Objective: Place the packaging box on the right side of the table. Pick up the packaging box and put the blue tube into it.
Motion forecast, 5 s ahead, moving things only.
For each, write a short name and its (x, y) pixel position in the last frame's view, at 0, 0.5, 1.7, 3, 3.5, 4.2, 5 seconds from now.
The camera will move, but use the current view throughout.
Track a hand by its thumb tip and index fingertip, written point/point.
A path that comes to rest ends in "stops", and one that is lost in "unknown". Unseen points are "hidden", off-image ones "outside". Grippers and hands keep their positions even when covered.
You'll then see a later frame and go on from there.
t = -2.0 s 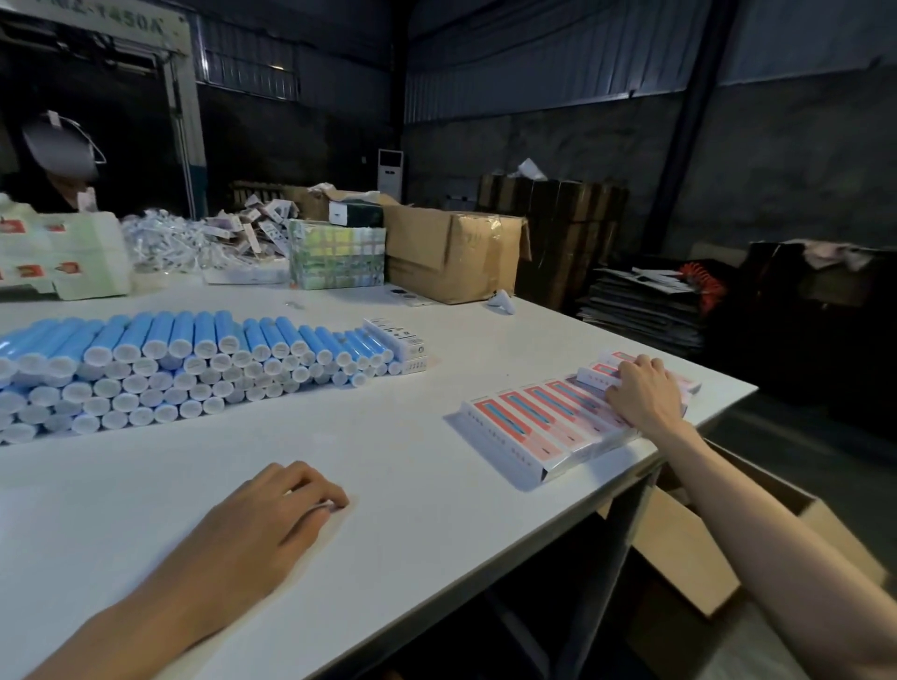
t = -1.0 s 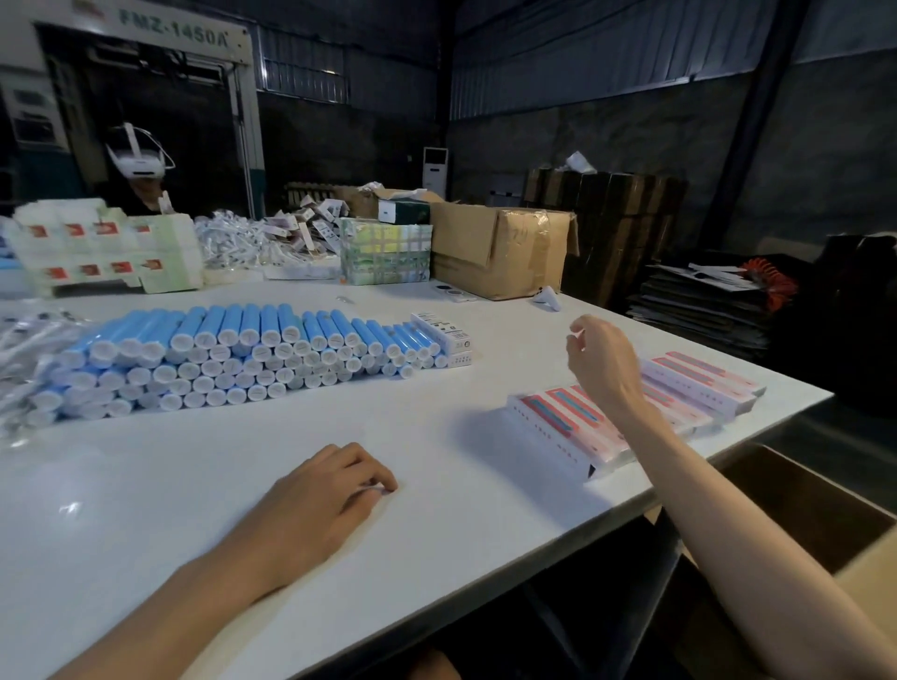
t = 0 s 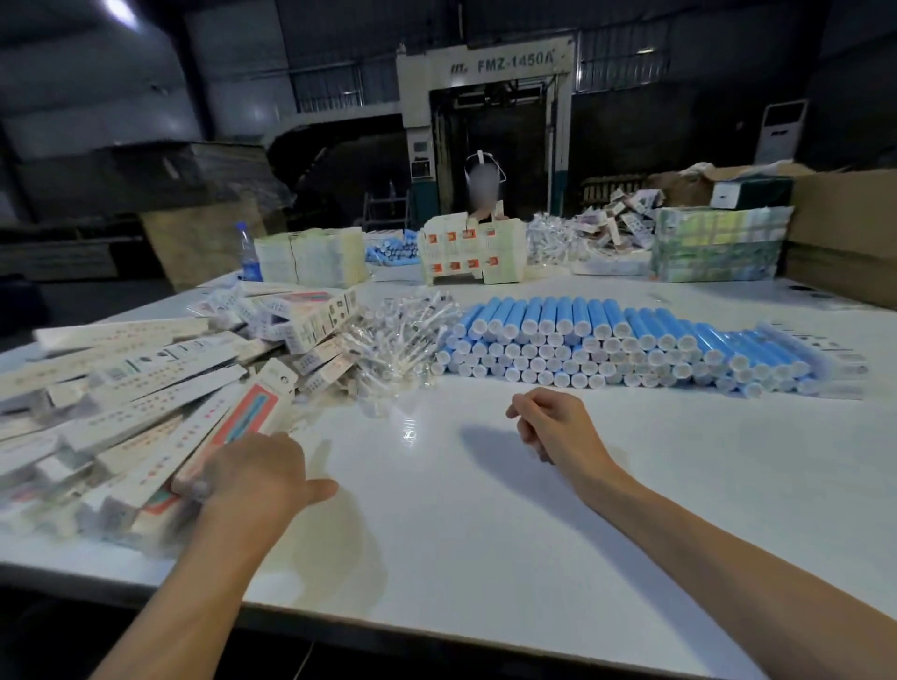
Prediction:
white and pink packaging box: (238, 425) (418, 389) (485, 377) (407, 363) (411, 359) (490, 391) (487, 395)
left hand: (334, 481)/(273, 473) (434, 375)/(425, 367) (498, 367)/(498, 353) (402, 334)/(400, 331) (408, 333)/(406, 322) (508, 373)/(504, 357) (502, 368)/(472, 311)
right hand: (520, 399)/(513, 421) (526, 393)/(519, 413) (605, 281)/(647, 223) (426, 380)/(422, 382) (440, 368)/(422, 372) (528, 278)/(515, 286) (502, 351)/(505, 310)

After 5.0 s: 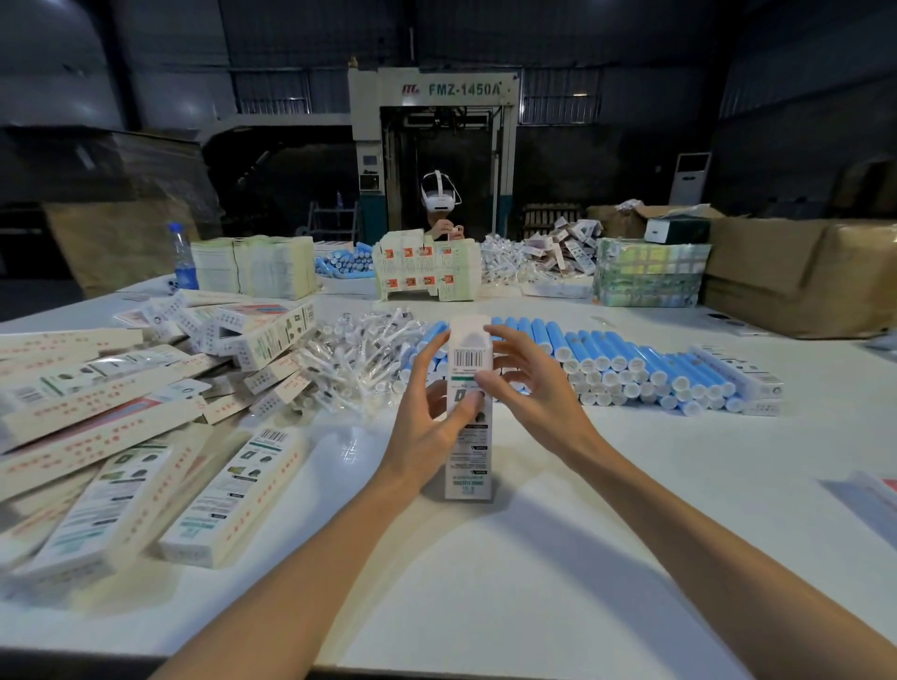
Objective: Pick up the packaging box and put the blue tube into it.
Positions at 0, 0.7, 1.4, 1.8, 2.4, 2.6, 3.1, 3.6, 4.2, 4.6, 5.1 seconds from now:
white and pink packaging box: (469, 416) (470, 426) (467, 426) (467, 425) (467, 431) (465, 431) (494, 438) (739, 432) outside outside outside
left hand: (478, 388)/(449, 331) (487, 394)/(464, 348) (483, 391)/(462, 344) (481, 395)/(443, 348) (482, 396)/(459, 349) (480, 396)/(458, 352) (485, 402)/(452, 368) (602, 492)/(612, 471) (632, 513)/(651, 517) stops
right hand: (478, 371)/(482, 331) (489, 323)/(489, 310) (478, 338)/(472, 340) (472, 345)/(467, 343) (477, 365)/(469, 346) (478, 365)/(468, 346) (502, 403)/(474, 395) (718, 429)/(742, 417) outside outside outside

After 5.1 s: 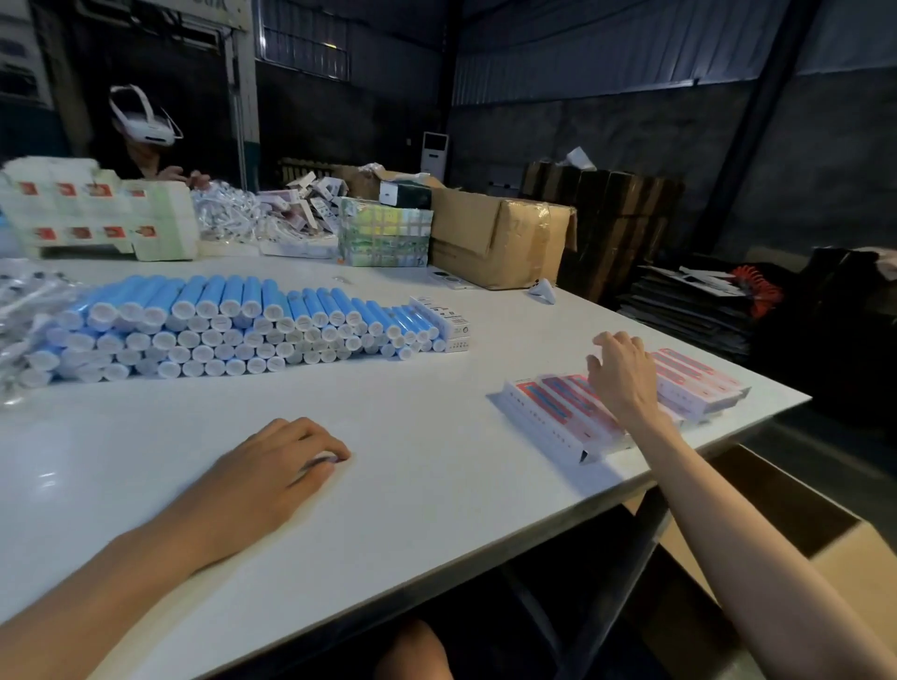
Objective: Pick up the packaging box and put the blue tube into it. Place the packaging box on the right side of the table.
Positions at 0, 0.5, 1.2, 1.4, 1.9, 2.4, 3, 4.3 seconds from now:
white and pink packaging box: outside outside outside outside (108, 377) (94, 383) (78, 388) outside
left hand: (333, 462)/(350, 461) (230, 467)/(249, 472) outside outside (133, 359)/(125, 349) (114, 362)/(107, 355) (116, 360)/(96, 352) outside
right hand: (596, 355)/(601, 342) (181, 357)/(183, 385) (152, 402)/(143, 428) (160, 395)/(151, 421) (285, 280)/(298, 284) (275, 289)/(277, 282) (73, 206)/(96, 217) outside

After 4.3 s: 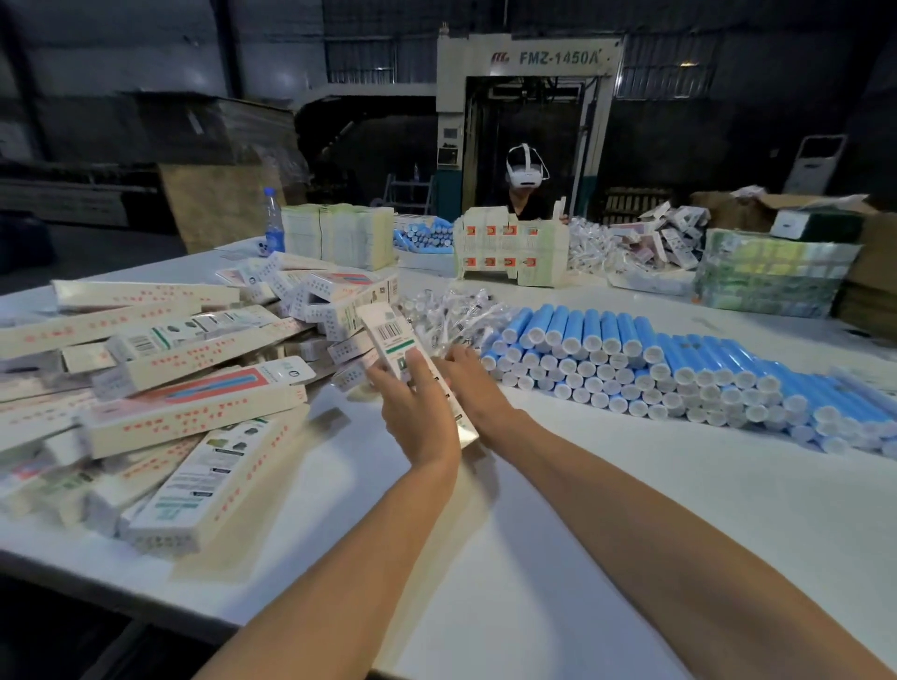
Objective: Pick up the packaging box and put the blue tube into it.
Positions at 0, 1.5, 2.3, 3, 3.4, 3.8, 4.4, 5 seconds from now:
white and pink packaging box: (418, 376) (584, 416) (592, 435) (593, 440) (590, 440) (587, 439) (596, 439) outside
left hand: (404, 354)/(396, 357) (584, 404)/(570, 376) (582, 409)/(570, 343) (594, 409)/(573, 339) (581, 413)/(559, 333) (582, 410)/(569, 341) (577, 414)/(543, 357) (672, 549)/(694, 547)
right hand: (430, 385)/(425, 368) (623, 348)/(622, 323) (598, 361)/(595, 348) (609, 328)/(602, 336) (592, 341)/(596, 342) (595, 366)/(589, 346) (601, 390)/(582, 369) outside

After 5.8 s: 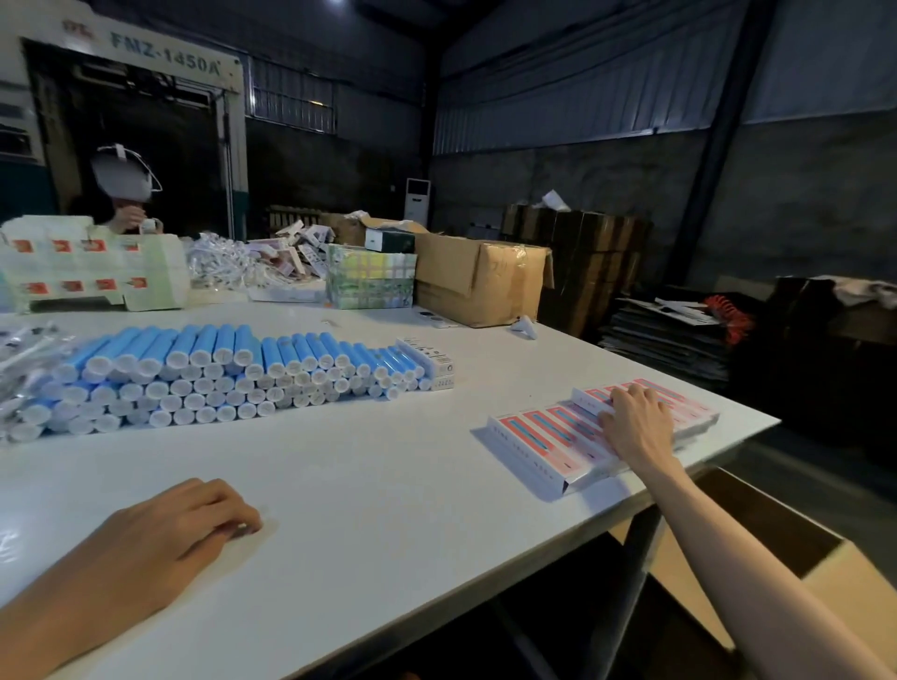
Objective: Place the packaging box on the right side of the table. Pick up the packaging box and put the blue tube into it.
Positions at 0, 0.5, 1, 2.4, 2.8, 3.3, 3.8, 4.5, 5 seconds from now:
white and pink packaging box: (603, 408) (624, 421) hidden hidden hidden hidden hidden hidden hidden
white and pink packaging box: hidden hidden hidden (52, 461) (69, 471) (71, 460) (81, 465) (7, 481) outside
blue tube: hidden hidden hidden hidden hidden (237, 305) (145, 291) hidden hidden
left hand: (228, 530)/(255, 525) (234, 529)/(257, 528) (132, 474)/(139, 497) (24, 376)/(95, 401) (67, 418)/(85, 404) (74, 421)/(66, 406) (100, 413)/(91, 397) outside outside
right hand: (607, 411)/(617, 398) (524, 375)/(528, 370) (164, 441)/(149, 446) (257, 337)/(262, 331) (242, 336)/(252, 340) (260, 329)/(266, 299) (108, 281)/(152, 240) (82, 365)/(65, 357) outside

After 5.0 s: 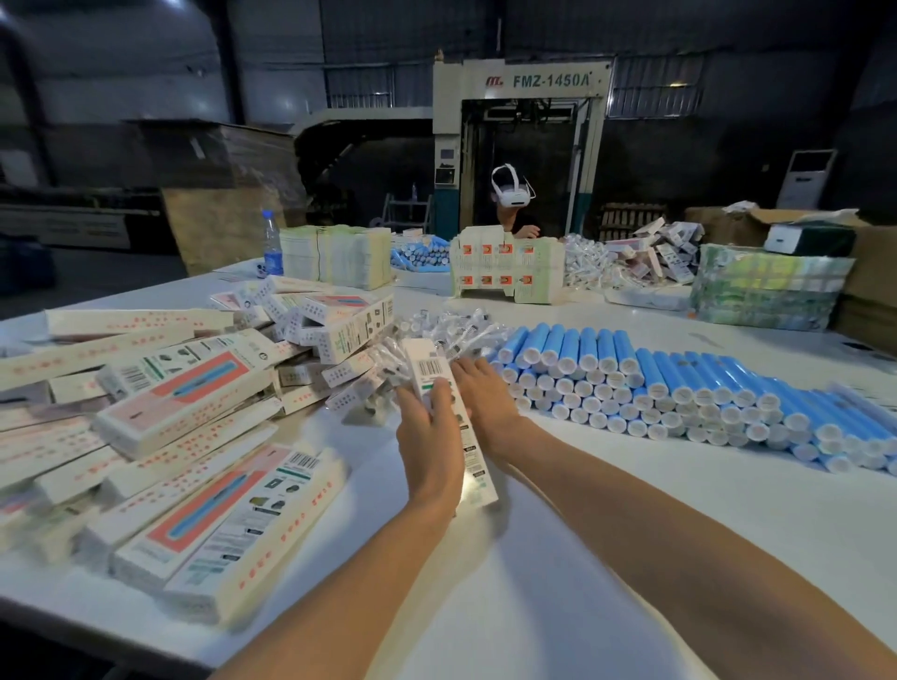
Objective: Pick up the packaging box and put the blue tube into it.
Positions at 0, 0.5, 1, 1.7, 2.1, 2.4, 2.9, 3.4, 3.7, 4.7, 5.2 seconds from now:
white and pink packaging box: (454, 425) (519, 436) (560, 456) (553, 452) (557, 459) (562, 476) (564, 485) (564, 485) (566, 482) (564, 494) (560, 490)
left hand: (435, 377)/(439, 383) (524, 401)/(524, 381) (577, 427)/(557, 404) (565, 417)/(552, 390) (570, 418)/(546, 365) (575, 436)/(563, 385) (579, 439)/(573, 387) (584, 438)/(571, 383) (587, 441)/(580, 389) (584, 450)/(575, 394) (579, 437)/(561, 385)
right hand: (446, 397)/(439, 367) (555, 392)/(533, 388) (626, 290)/(647, 256) (589, 384)/(590, 350) (572, 406)/(567, 371) (601, 379)/(583, 394) (601, 383)/(599, 379) (601, 374)/(599, 378) (618, 359)/(606, 371) (600, 395)/(594, 400) (585, 402)/(581, 394)

